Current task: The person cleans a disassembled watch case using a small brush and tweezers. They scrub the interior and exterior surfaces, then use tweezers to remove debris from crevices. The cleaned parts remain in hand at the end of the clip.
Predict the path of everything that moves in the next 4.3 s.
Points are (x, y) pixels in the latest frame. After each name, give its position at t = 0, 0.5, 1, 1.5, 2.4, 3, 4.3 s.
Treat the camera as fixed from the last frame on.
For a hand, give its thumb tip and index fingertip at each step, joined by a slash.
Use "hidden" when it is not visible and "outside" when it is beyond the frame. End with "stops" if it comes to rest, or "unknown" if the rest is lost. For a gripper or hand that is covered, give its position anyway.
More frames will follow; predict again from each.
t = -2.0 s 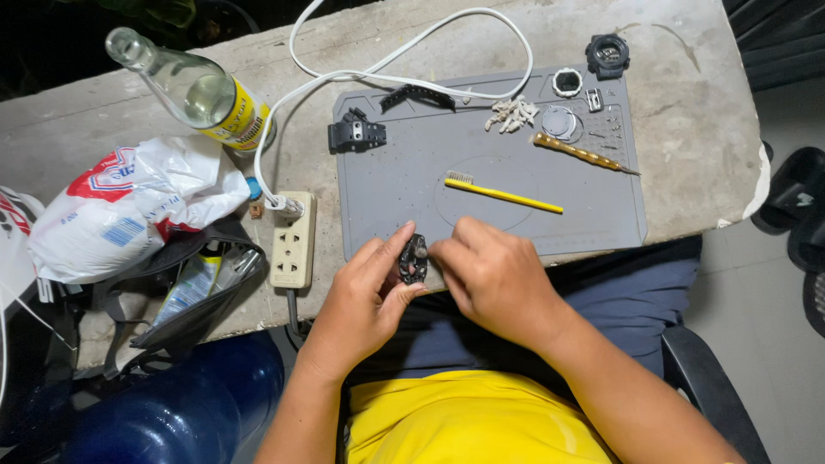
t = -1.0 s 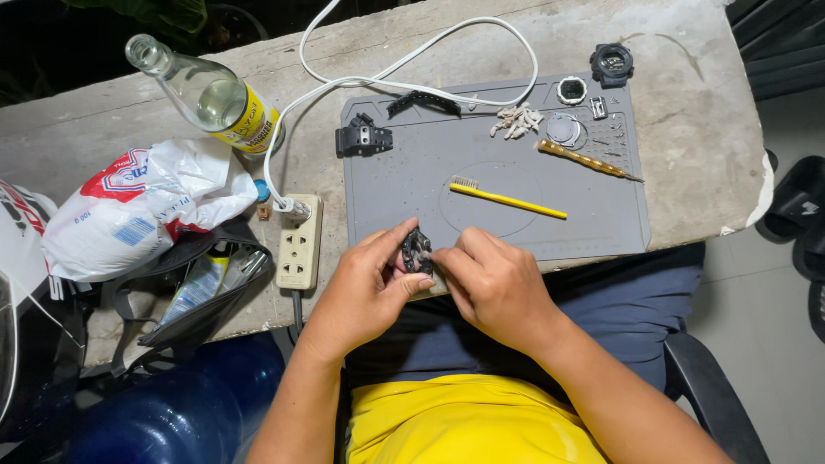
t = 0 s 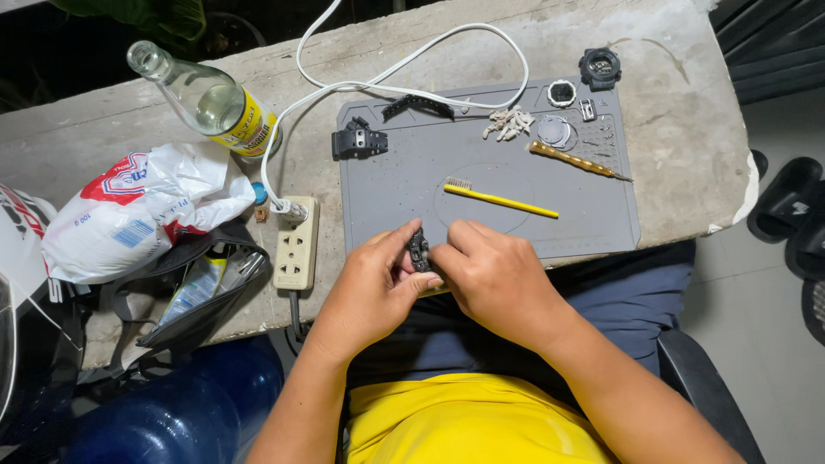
black hollow watch case: (419, 251) (417, 250) (424, 253) (417, 244) (408, 235) (408, 235) (412, 249)
small dirty tissue wad: hidden hidden (439, 245) (429, 242) (428, 244) (421, 244) (431, 251)
left hand: (434, 277)/(417, 220) (430, 277)/(412, 220) (434, 278)/(418, 222) (420, 263)/(394, 199) (418, 256)/(423, 239) (411, 253)/(416, 247) (419, 273)/(406, 221)
right hand: (440, 254)/(452, 272) (442, 252)/(454, 272) (460, 244)/(457, 248) (445, 241)/(440, 244) (452, 247)/(438, 242) (452, 255)/(444, 244) (450, 249)/(443, 252)

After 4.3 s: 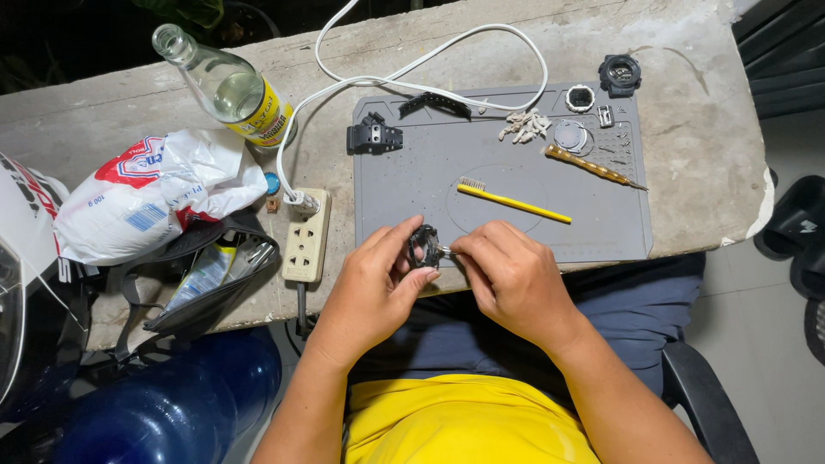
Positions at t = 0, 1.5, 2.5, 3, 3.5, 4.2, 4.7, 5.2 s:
left hand: (428, 271)/(418, 219) (429, 256)/(422, 207) (432, 261)/(427, 211) (433, 269)/(431, 212) stops

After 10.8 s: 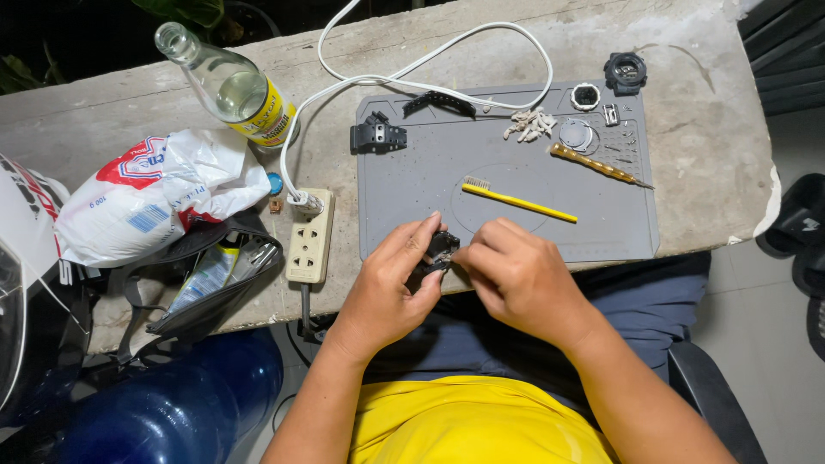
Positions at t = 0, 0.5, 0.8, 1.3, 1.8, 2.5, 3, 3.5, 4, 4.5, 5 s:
metal tweezers: hidden (492, 230) (488, 230) (484, 233) (477, 232) (484, 245) (479, 246) (475, 246) (457, 242) stops
small dirty tissue wad: (443, 259) (479, 225) (479, 225) (464, 231) (465, 228) (471, 240) (469, 243) (465, 243) (449, 242) stops
left hand: (436, 272)/(441, 212) (436, 274)/(436, 209) (435, 275)/(443, 215) (434, 274)/(431, 223) (437, 263)/(431, 213) (457, 263)/(449, 212) (458, 272)/(457, 207) (449, 261)/(446, 207) (446, 257)/(434, 197) stops
right hand: (466, 260)/(469, 272) (501, 230)/(485, 225) (504, 233)/(485, 231) (498, 236)/(482, 228) (483, 232)/(475, 227) (491, 245)/(475, 241) (488, 244)/(476, 243) (486, 242)/(476, 244) (472, 240)/(467, 249) stops

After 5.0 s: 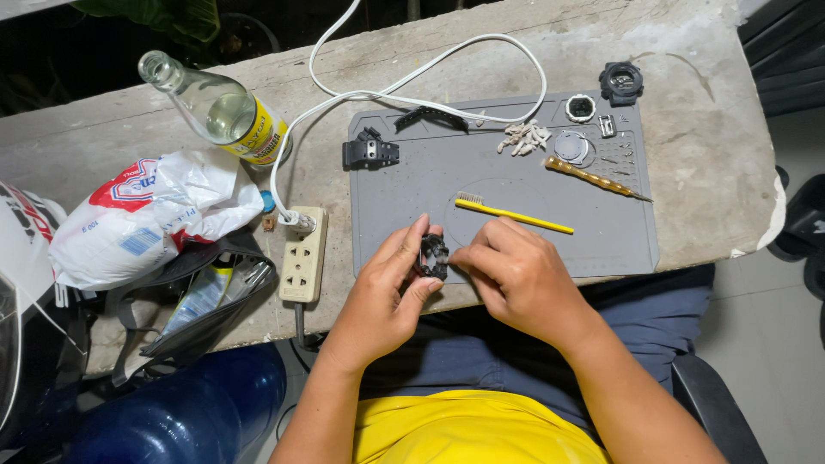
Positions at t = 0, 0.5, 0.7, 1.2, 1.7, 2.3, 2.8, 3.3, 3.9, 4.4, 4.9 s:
metal tweezers: (449, 262) (450, 258) (450, 259) (453, 253) (475, 245) (468, 269) (454, 268) stops
small dirty tissue wad: (441, 260) (442, 257) (442, 258) (444, 253) (465, 242) stops
left hand: (439, 280)/(426, 214) (437, 282)/(430, 215) (439, 282)/(430, 217) (439, 282)/(429, 216) (433, 284)/(430, 219) (429, 288)/(435, 229) stops
right hand: (462, 256)/(459, 269) (463, 255)/(457, 264) (465, 257)/(458, 265) (471, 252)/(465, 261) (494, 247)/(477, 246) (482, 270)/(467, 268) (475, 269)/(467, 277) (475, 265)/(464, 273) stops

